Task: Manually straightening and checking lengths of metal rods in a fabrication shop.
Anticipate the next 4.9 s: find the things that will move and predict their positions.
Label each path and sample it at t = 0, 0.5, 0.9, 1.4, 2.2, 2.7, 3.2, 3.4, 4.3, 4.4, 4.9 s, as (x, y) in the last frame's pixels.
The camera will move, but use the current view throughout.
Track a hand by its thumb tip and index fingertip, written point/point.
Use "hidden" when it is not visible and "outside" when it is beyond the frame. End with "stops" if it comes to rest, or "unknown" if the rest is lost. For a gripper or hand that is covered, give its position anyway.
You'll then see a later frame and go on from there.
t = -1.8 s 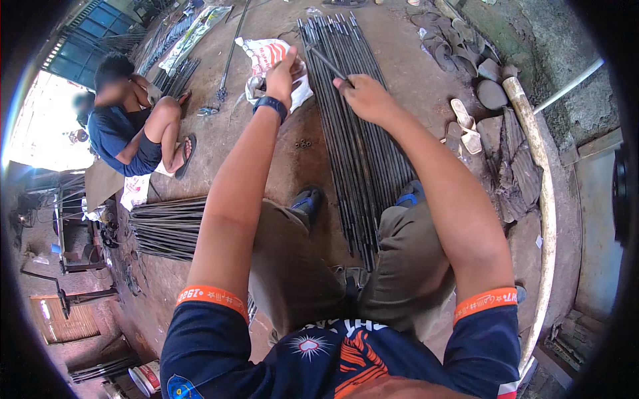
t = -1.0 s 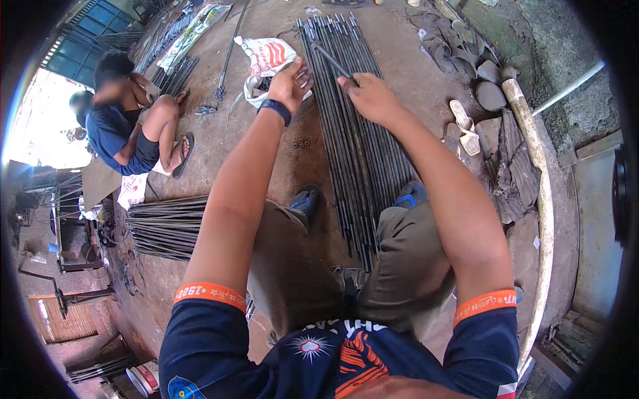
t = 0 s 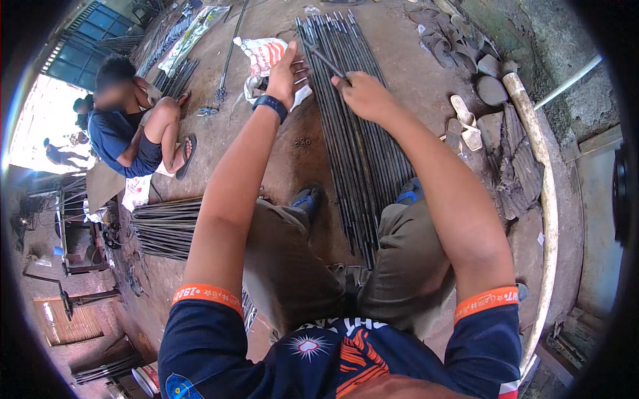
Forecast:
left hand: (297, 49)/(303, 58) (299, 39)/(317, 53) (292, 50)/(301, 64) (296, 55)/(305, 65) (311, 47)/(318, 61) (312, 54)/(315, 65) stops

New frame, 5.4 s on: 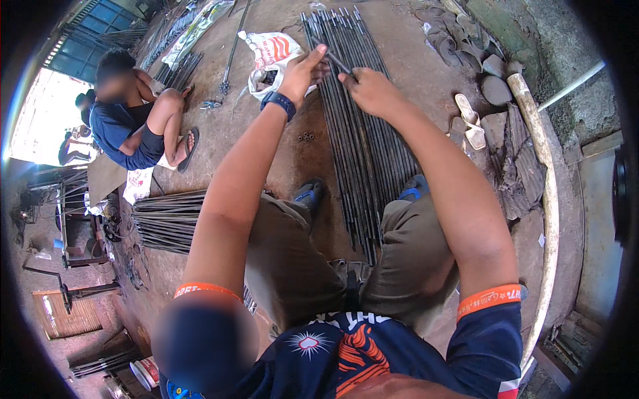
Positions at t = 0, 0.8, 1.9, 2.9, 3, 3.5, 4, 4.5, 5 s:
long dark threaded metal rod: (351, 74) (352, 74) (352, 74) (355, 93) (351, 94) (354, 94) (343, 97) stops
small metal nut: (327, 52) (329, 54) (328, 52) (330, 70) (328, 72) (336, 75) (322, 77) stops
left hand: (322, 48)/(325, 60) (325, 53)/(328, 54) (322, 52)/(326, 54) (300, 128)/(301, 128) (303, 138)/(305, 134) (315, 131)/(316, 127) (305, 52)/(307, 47) (305, 57)/(309, 52) (303, 55)/(305, 53)
right hand: (340, 75)/(357, 85) (340, 75)/(357, 84) (339, 76)/(354, 82) (342, 92)/(358, 101) (339, 94)/(356, 102) (345, 97)/(361, 106) (335, 99)/(346, 105) stops

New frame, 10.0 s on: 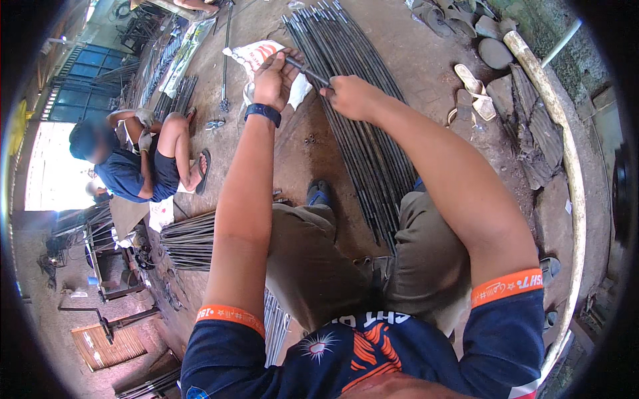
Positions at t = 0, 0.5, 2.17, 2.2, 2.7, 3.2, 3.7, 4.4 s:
small metal nut: (286, 58) (287, 56) (288, 55) (288, 56) (289, 58) (290, 58) (290, 58) (300, 58)
left hand: (280, 52)/(288, 50) (282, 51)/(289, 51) (281, 53)/(284, 50) (280, 53)/(284, 50) (285, 51)/(285, 50) (284, 55)/(287, 53) (283, 55)/(288, 56) (281, 66)/(287, 77)

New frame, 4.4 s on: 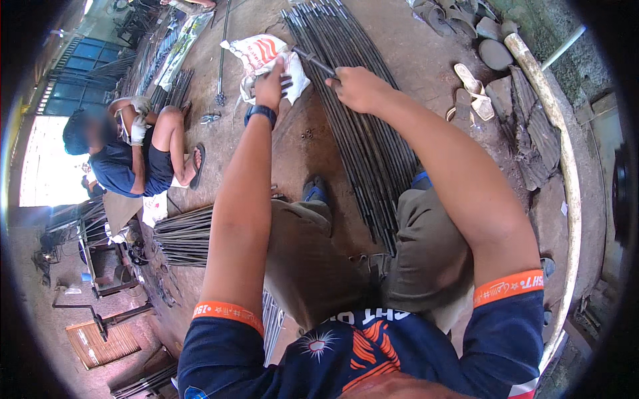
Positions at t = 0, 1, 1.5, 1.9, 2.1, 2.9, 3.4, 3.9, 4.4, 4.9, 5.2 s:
left hand: (279, 59)/(284, 70) (282, 67)/(291, 72) (288, 83)/(285, 89) (286, 49)/(301, 60) (282, 69)/(286, 82) (290, 47)/(292, 49) (267, 57)/(277, 67) (289, 48)/(299, 64) (286, 45)/(297, 50) (287, 40)/(298, 52) (289, 52)/(294, 58)
right hand: (329, 81)/(345, 85) (330, 88)/(339, 87) (328, 89)/(335, 87) (332, 83)/(345, 84) (328, 85)/(339, 84) (332, 90)/(338, 88) (330, 86)/(343, 87) (338, 89)/(346, 88) (334, 87)/(342, 85) (335, 86)/(343, 86) (334, 93)/(340, 91)

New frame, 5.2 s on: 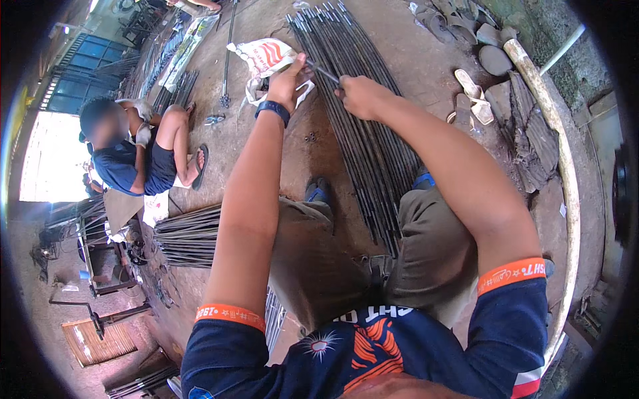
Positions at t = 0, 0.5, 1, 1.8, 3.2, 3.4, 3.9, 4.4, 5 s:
left hand: (301, 54)/(305, 60) (305, 52)/(310, 59) (306, 59)/(314, 70) (296, 50)/(314, 67) (300, 80)/(297, 93) (307, 50)/(319, 67) (308, 48)/(317, 65) (303, 51)/(315, 67) (313, 62)/(315, 60)

